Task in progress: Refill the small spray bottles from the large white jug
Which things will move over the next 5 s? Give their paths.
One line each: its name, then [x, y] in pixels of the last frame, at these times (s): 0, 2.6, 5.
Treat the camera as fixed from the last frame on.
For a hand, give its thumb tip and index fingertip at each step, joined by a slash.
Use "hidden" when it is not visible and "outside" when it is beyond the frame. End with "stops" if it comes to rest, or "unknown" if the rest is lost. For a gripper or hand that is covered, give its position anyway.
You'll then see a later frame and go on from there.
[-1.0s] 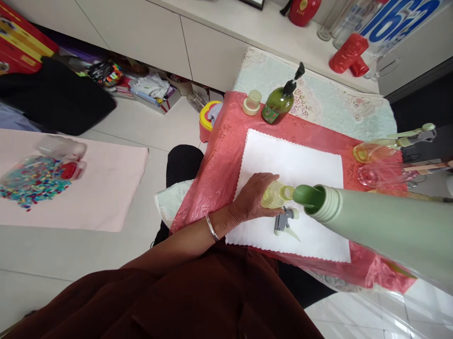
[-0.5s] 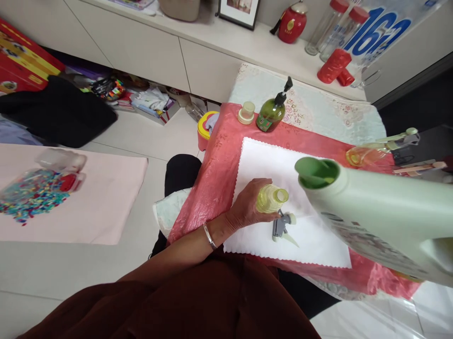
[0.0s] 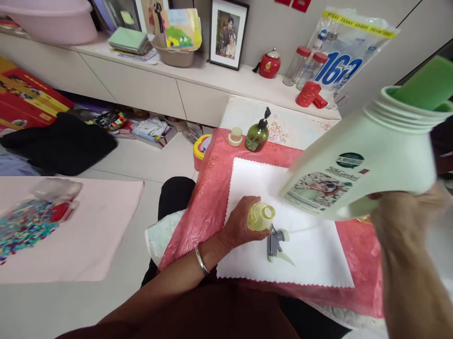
large white jug with green spout: [357, 165] [314, 173] [314, 173]
grey trigger spray head: [275, 244] [319, 225] [273, 208]
right hand: [373, 179]/[372, 180] [292, 215]/[292, 197] [278, 220]/[275, 204]

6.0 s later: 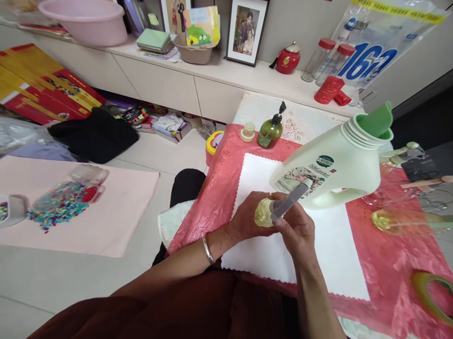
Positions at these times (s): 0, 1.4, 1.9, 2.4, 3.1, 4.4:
clear yellow spray bottle: [265, 213] hidden hidden [262, 216] [274, 214] [369, 249]
grey trigger spray head: [289, 202] [293, 209] [291, 215] [292, 219] [331, 215] outside
right hand: [274, 215]/[273, 198] [278, 216]/[267, 202] [274, 219]/[269, 206] [270, 229]/[267, 204] [285, 221]/[297, 193] [375, 251]/[399, 243]

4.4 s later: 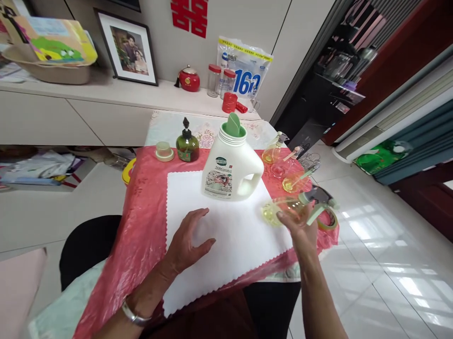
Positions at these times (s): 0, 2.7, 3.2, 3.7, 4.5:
clear yellow spray bottle: [280, 211] [303, 201] stops
dark green pump bottle: [188, 146] [190, 145] [194, 176] [199, 228] [196, 231]
left hand: [211, 234]/[208, 211] [192, 137]/[189, 134] unknown

